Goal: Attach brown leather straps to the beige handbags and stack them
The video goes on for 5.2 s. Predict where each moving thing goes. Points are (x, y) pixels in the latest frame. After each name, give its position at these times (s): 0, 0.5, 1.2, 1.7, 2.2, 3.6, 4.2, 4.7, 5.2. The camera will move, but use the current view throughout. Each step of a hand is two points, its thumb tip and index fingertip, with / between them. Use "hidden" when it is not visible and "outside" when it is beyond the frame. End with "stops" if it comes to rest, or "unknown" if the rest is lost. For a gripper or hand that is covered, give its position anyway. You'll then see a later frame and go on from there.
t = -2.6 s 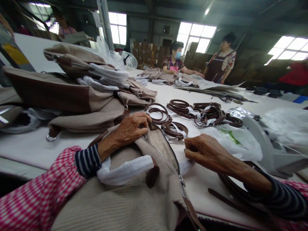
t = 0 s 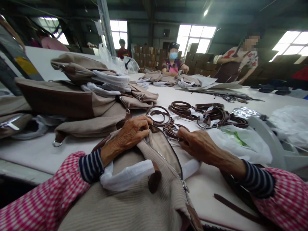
beige handbag with white-wrapped handles: (136, 191) (136, 188) (138, 185) (138, 185) (141, 182) (141, 179) (142, 180) (141, 177) (142, 170)
coiled brown leather strap: (174, 132) (165, 124) (169, 128) (169, 126) (167, 124) (159, 123) (158, 123) (163, 119) (168, 119)
right hand: (185, 141)/(182, 139) (160, 139)/(161, 140) (163, 142)/(161, 144) (158, 138)/(159, 140) (156, 135)/(155, 136) (155, 117)/(160, 122) (150, 122)/(151, 126) (150, 124)/(150, 127) (151, 123)/(151, 129)

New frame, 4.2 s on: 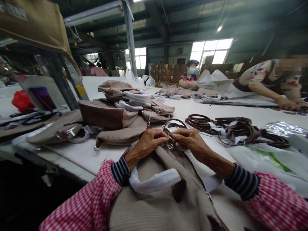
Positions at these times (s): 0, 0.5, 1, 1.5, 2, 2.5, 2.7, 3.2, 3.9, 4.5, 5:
beige handbag with white-wrapped handles: (163, 192) (162, 189) (162, 183) (160, 190) (160, 187) (160, 186) (160, 188) (165, 198) (155, 202) (168, 214) (154, 225)
coiled brown leather strap: (176, 137) (181, 132) (187, 133) (187, 134) (187, 134) (188, 134) (189, 134) (185, 139) (178, 140) (178, 159) (176, 160)
left hand: (169, 139)/(170, 142) (169, 138)/(167, 142) (170, 140)/(167, 143) (168, 139)/(167, 142) (167, 139)/(167, 143) (167, 141)/(166, 145) (167, 142)/(167, 146) (164, 157)/(174, 164) (161, 157)/(163, 163) (168, 157)/(172, 167) (164, 180)/(166, 186)
right hand: (170, 136)/(170, 139) (170, 137)/(169, 140) (170, 136)/(170, 142) (170, 136)/(169, 143) (169, 137)/(168, 142) (169, 141)/(171, 144) (169, 140)/(172, 145) (190, 144)/(187, 140) (185, 154)/(186, 156) (182, 171)/(183, 174) (182, 171)/(182, 172)

